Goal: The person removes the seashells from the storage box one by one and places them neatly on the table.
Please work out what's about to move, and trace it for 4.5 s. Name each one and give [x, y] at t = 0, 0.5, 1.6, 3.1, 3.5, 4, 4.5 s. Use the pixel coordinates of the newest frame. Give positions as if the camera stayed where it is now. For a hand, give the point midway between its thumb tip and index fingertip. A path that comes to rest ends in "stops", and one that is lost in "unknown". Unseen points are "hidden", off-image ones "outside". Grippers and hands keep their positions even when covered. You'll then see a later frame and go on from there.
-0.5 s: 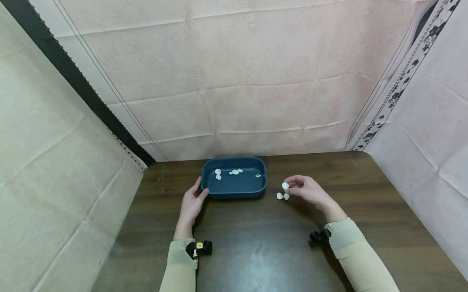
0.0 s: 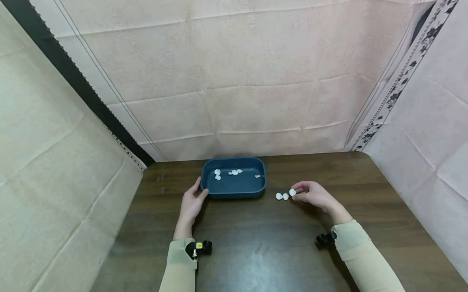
right hand: [290, 193] [291, 198] [290, 198] [291, 198] [290, 198] [292, 196] [284, 183]

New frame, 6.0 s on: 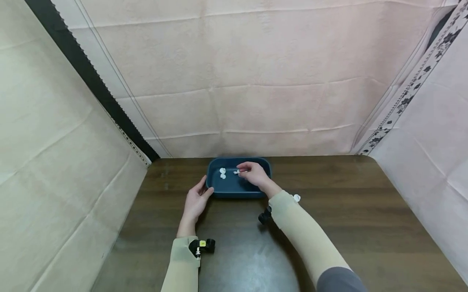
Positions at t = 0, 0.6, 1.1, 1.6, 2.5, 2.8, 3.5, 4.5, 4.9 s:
round white seashell: [238, 172] [240, 171] [239, 175] [238, 176] [238, 177] [238, 177] [238, 177] [237, 171] [238, 162]

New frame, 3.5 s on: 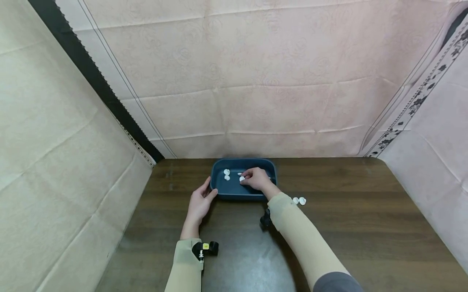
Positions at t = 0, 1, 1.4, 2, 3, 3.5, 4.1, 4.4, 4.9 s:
round white seashell: [242, 178] [241, 172] [242, 164] [267, 169] [300, 185] [310, 194] [310, 200] stops
right hand: [239, 179] [239, 172] [241, 164] [266, 169] [299, 185] [308, 194] [307, 201] stops

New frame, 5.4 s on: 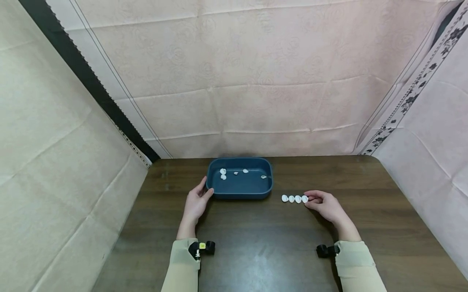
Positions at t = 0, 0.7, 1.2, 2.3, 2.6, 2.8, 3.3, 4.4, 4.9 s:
right hand: [303, 200] [303, 200] [305, 199] [239, 174] [228, 171] [225, 171] [222, 172] [219, 174] [218, 174]

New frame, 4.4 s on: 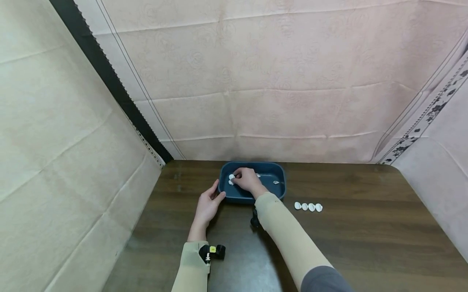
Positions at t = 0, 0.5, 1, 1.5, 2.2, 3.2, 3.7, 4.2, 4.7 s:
round white seashell: [232, 177] [231, 177] [232, 177] [240, 175] [276, 184] [326, 203] stops
right hand: [231, 177] [230, 177] [231, 177] [239, 175] [275, 182] [325, 203] stops

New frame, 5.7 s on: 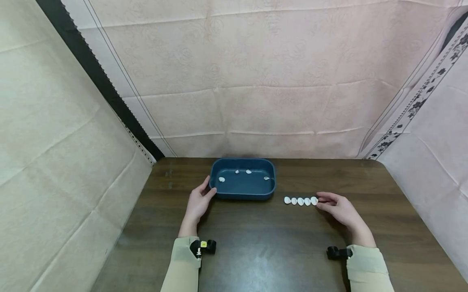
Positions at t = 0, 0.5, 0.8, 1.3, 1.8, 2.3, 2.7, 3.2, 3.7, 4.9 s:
right hand: [315, 200] [318, 198] [317, 193] [278, 177] [234, 176] [220, 178] [219, 179] [219, 176] [219, 174] [219, 180]

